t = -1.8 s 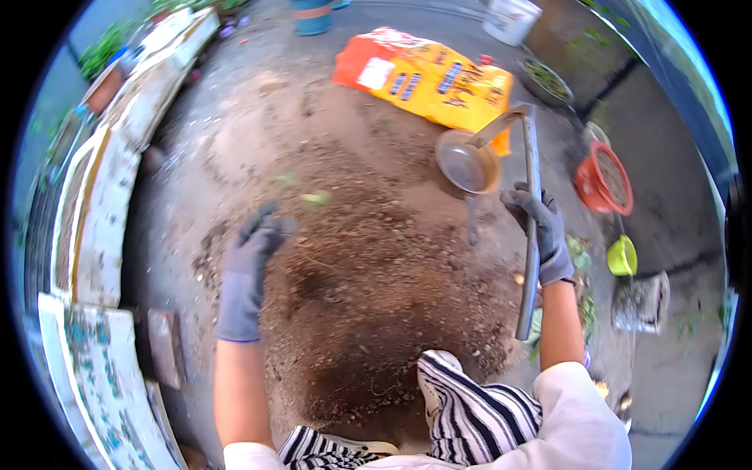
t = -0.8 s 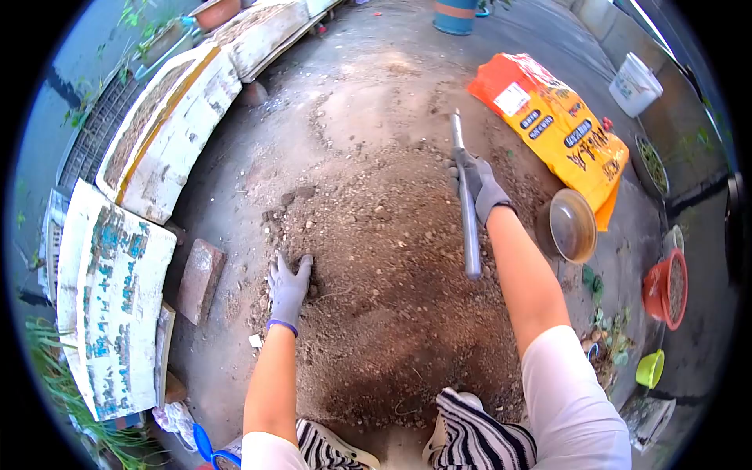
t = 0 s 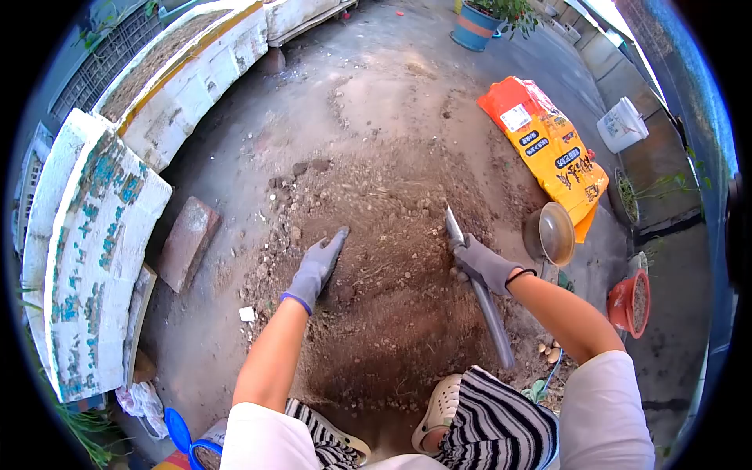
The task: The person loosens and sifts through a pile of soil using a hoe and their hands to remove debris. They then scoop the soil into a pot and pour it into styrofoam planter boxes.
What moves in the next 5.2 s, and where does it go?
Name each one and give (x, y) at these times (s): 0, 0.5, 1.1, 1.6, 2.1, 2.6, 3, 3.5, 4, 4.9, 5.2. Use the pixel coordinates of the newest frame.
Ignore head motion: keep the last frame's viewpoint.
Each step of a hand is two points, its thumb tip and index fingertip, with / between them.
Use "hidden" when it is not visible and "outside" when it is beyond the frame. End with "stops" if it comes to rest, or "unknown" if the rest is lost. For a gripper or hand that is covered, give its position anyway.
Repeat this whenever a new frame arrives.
small hoe with metal handle: (472, 273) (507, 257) (522, 203) (492, 273) (487, 311) (492, 182) (464, 220) (474, 281) (503, 294) (433, 198) (435, 234)
left hand: (342, 231)/(330, 240) (391, 253)/(388, 249) (313, 216)/(296, 223) (346, 233)/(316, 238) (367, 251)/(360, 249) (303, 217)/(289, 216) (317, 211)/(305, 221) (339, 226)/(333, 236) (364, 239)/(379, 248) (314, 201)/(286, 192) (334, 216)/(312, 214)
right hand: (454, 249)/(454, 249) (497, 255)/(499, 248) (511, 193)/(510, 198) (470, 264)/(481, 271) (458, 299)/(462, 288) (480, 177)/(482, 178) (449, 214)/(451, 216) (443, 266)/(447, 269) (473, 286)/(484, 279) (414, 190)/(415, 192) (415, 231)/(420, 234)

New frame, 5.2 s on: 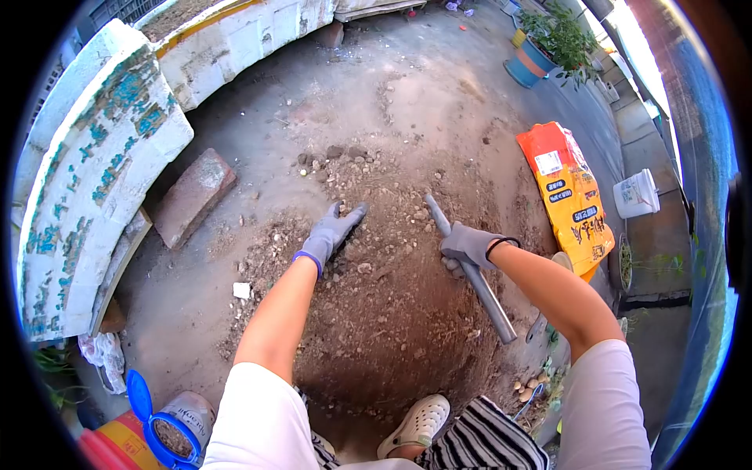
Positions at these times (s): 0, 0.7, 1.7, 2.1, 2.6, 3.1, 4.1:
small hoe with metal handle: (464, 258) (545, 270) (558, 270) (537, 305) (517, 306) (488, 320) (561, 267)
left hand: (363, 211)/(337, 202) (432, 253)/(409, 234) (267, 305)/(275, 314) (285, 296)/(299, 304) (307, 302)/(312, 312) (347, 295)/(373, 301) (392, 295)/(403, 273)
right hand: (446, 250)/(448, 253) (532, 295)/(537, 282) (548, 270)/(548, 264) (542, 317)/(542, 315) (515, 314)/(518, 318) (473, 323)/(476, 325) (565, 316)/(578, 291)

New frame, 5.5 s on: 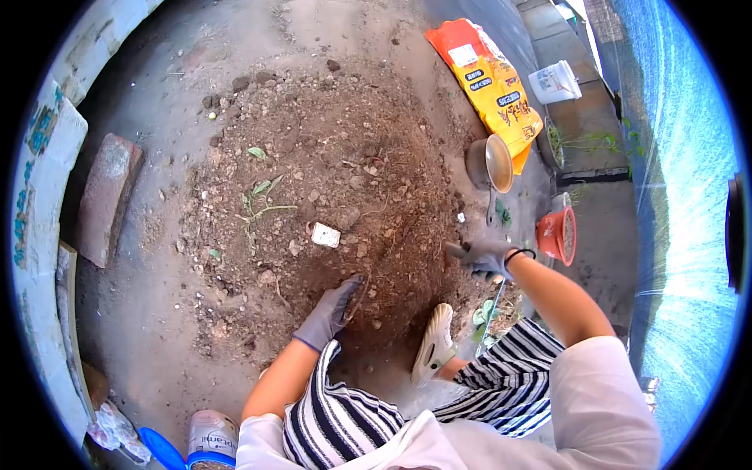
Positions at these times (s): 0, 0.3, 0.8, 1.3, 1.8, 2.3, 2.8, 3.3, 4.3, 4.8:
small hoe with metal handle: (468, 255) (472, 260) (504, 188) (543, 215) (471, 300) stops
flat whitish piece of debris: (325, 235) (325, 235) (325, 235) (325, 235) (241, 251) (329, 306) (226, 256) hidden hidden hidden
reddish forked root: hidden hidden hidden (353, 220) (353, 220) (369, 282) (275, 250) (285, 272) (312, 325) hidden
left hand: (356, 278)/(366, 281) (369, 258)/(378, 262) (427, 223)/(413, 215) (304, 273)/(280, 258) (307, 265)/(284, 253) (374, 307)/(374, 288) (265, 267)/(246, 263) (325, 216)/(298, 165) (335, 172)/(322, 144) (328, 331)/(313, 307)
right hand: (459, 258)/(461, 264) (467, 270)/(467, 267) (514, 232)/(523, 205) (541, 254)/(544, 246) (483, 341)/(486, 335) (475, 340)/(478, 334) (473, 339)/(476, 332) (471, 341)/(474, 335) (468, 341)/(470, 335) (474, 292)/(475, 283)

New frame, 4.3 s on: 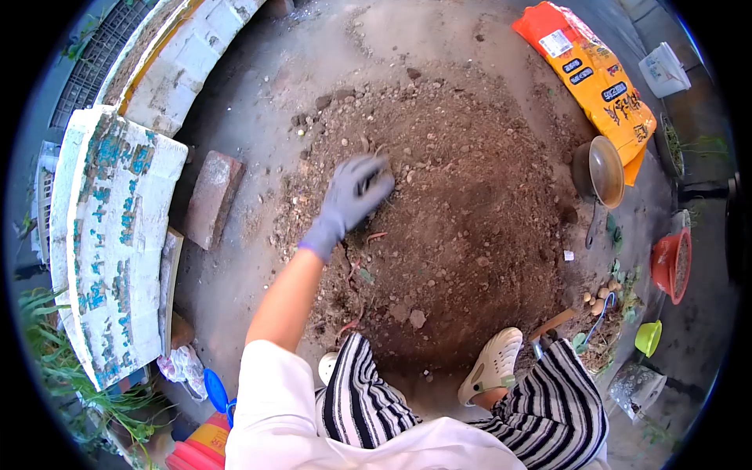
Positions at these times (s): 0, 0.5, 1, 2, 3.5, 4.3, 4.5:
left hand: (391, 188)/(383, 160) (387, 332)/(377, 308) (310, 303)/(297, 295) (351, 291)/(341, 283) (329, 309)/(319, 293) (387, 334)/(350, 290) (378, 323)/(354, 288)
right hand: (542, 374)/(547, 368) (555, 324)/(559, 312) (385, 341)/(363, 334) (396, 327)/(375, 315) (368, 337)/(342, 328) (425, 339)/(395, 316) (392, 321)/(374, 311)

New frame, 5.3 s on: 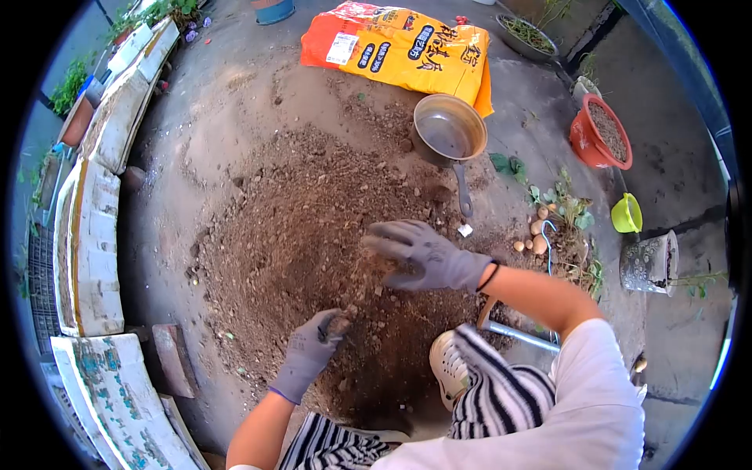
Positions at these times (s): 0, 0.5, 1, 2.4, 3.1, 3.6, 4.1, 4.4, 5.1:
metal saucepan with black handle: (449, 129) (449, 129) (449, 129) (449, 129) (519, 163) (491, 196) (445, 230) (422, 240) (426, 237)
left hand: (344, 328)/(337, 314) (346, 337)/(338, 324) (337, 340)/(334, 327) (278, 331)/(266, 308) (251, 310)/(245, 294) (217, 311)/(212, 298) (234, 299)/(225, 300) (254, 296)/(240, 297) (275, 281)/(258, 281)
right hand: (393, 274)/(372, 241) (415, 213)/(414, 200) (412, 242)/(408, 224) (483, 179)/(492, 168) (511, 205)/(514, 215) (497, 237)/(511, 237) (440, 279)/(454, 279) (413, 290)/(422, 303) (426, 257)/(444, 240)

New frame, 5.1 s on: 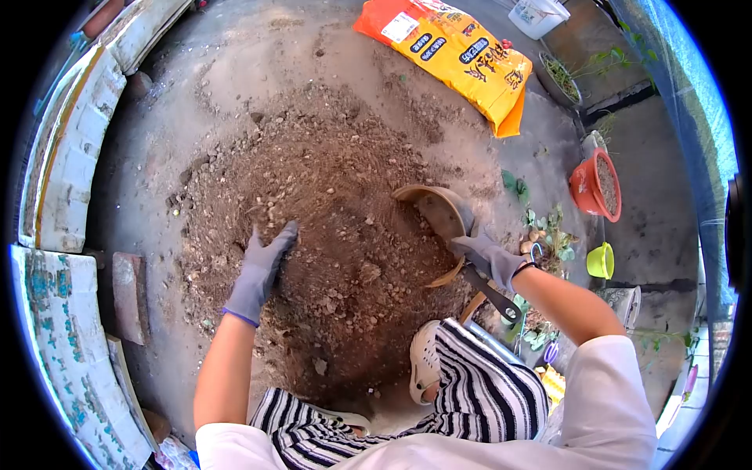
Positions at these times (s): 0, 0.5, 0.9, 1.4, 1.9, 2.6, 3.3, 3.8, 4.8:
metal saucepan with black handle: (437, 226) (450, 228) (440, 232) (426, 239) (445, 232) (446, 247) (112, 84) hidden hidden
left hand: (290, 228)/(259, 225) (465, 231)/(429, 191) (290, 282)/(251, 243) (342, 315)/(281, 302) (425, 263)/(377, 218) (278, 333)/(258, 308) unknown
right hand: (450, 242)/(462, 232) (468, 249)/(466, 229) (474, 270)/(471, 252) (472, 252)/(464, 225) (487, 256)/(472, 229) (488, 278)/(469, 276) outside/(185, 51) unknown

